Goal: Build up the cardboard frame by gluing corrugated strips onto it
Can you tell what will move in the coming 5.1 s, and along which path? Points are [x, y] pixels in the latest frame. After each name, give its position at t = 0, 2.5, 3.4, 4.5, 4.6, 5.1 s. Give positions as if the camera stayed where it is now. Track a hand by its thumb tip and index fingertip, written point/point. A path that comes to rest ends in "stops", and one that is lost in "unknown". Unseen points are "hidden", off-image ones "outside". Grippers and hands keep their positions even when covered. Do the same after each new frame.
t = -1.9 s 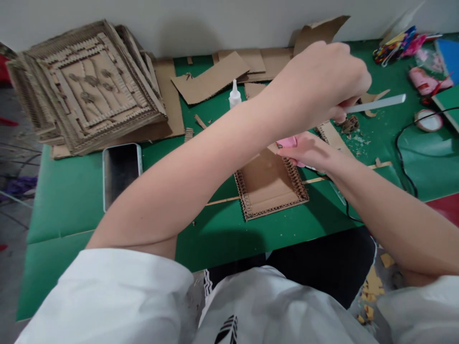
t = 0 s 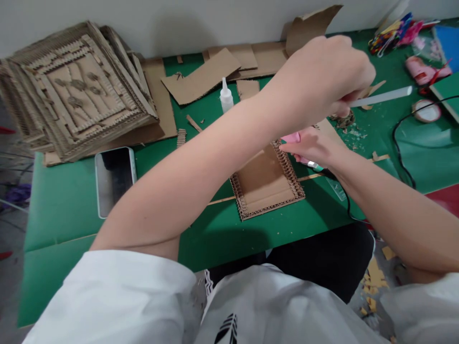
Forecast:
pink hot glue gun: [293, 139] [301, 131] [291, 119] [300, 116] stops
long translucent glue stick: [379, 97] [371, 75] [363, 81] [386, 79] [386, 78] [377, 86]
left hand: [330, 105]/[333, 104] [313, 102]/[334, 44] [226, 213]/[238, 211] [230, 210]/[242, 208] stops
right hand: [282, 149]/[295, 151] [289, 143]/[299, 146] [286, 142]/[296, 149] [295, 141]/[303, 144] [295, 140]/[306, 145] [296, 141]/[309, 150]

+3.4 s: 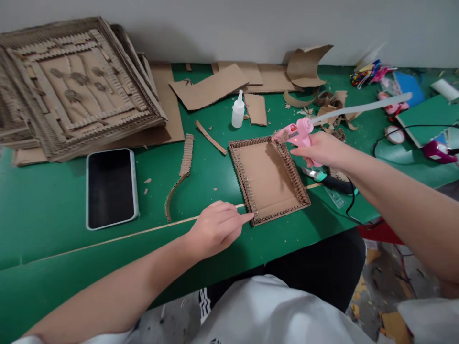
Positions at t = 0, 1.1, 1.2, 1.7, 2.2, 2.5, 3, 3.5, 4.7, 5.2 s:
long translucent glue stick: [362, 108] [380, 108] [381, 108] [373, 113] [369, 111] [375, 108] [375, 109] [376, 110] [368, 110] [374, 104]
right hand: [293, 153]/[302, 160] [301, 153]/[309, 156] [301, 152]/[312, 157] [301, 153]/[315, 162] [297, 154]/[310, 161] [299, 154]/[308, 158] [299, 153]/[308, 157] [302, 153]/[314, 160] [298, 154]/[310, 161] [300, 152]/[311, 159]

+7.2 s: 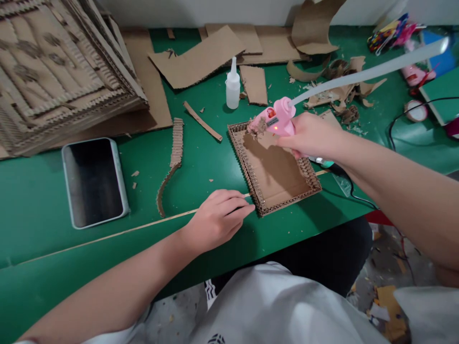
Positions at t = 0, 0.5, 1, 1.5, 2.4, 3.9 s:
pink hot glue gun: [275, 118] [282, 116] [280, 117] [290, 116] [308, 114] [310, 114]
long translucent glue stick: [369, 74] [379, 66] [374, 73] [386, 71] [405, 77] [406, 78]
right hand: [281, 143]/[285, 149] [280, 142]/[291, 152] [279, 143]/[291, 150] [289, 142]/[303, 149] [304, 138]/[318, 148] [310, 138]/[317, 148]

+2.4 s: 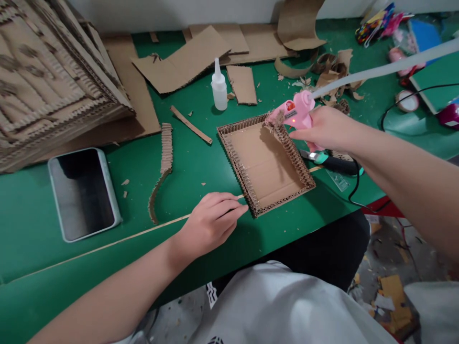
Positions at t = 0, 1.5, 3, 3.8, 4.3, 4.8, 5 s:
pink hot glue gun: [296, 111] [298, 111] [298, 109] [258, 120] [263, 119] [282, 111] [296, 110]
long translucent glue stick: [387, 69] [390, 70] [386, 63] [342, 71] [345, 74] [371, 60] [388, 62]
right hand: [294, 136]/[307, 146] [300, 135]/[308, 145] [300, 134]/[309, 143] [264, 144]/[267, 150] [267, 144]/[271, 150] [279, 139]/[292, 146] [291, 137]/[303, 143]

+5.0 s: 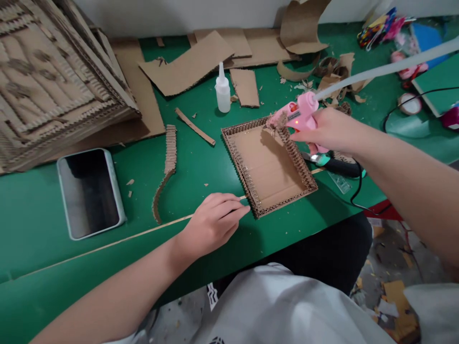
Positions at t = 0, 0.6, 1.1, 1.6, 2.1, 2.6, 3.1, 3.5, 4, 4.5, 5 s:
pink hot glue gun: [298, 113] [320, 110] [317, 114] [315, 118] [375, 117] [390, 128] [379, 129] stops
long translucent glue stick: [389, 68] [407, 81] [369, 88] [363, 93] [423, 106] [415, 133] [397, 142] stops
short corrugated cardboard strip: [194, 127] [194, 127] [194, 127] [194, 127] [194, 127] [190, 121] [210, 121] [258, 111] [250, 117] [250, 127] [249, 129]
left hand: [238, 214]/[249, 211] [240, 212]/[254, 208] [240, 209]/[255, 205] [237, 207]/[253, 202] [208, 167]/[213, 157] [214, 144]/[211, 139] [184, 114]/[182, 111] [233, 101]/[226, 102] [233, 117]/[231, 115] [240, 131]/[236, 132] [241, 133]/[234, 138]
right hand: [294, 139]/[305, 146] [308, 135]/[315, 133] [328, 130]/[318, 124] [332, 146]/[316, 125] [384, 137]/[380, 123] [389, 142]/[396, 135] [407, 141]/[400, 144] [287, 124]/[281, 92] [272, 114]/[266, 115] [269, 124]/[266, 126] [267, 124]/[265, 128]

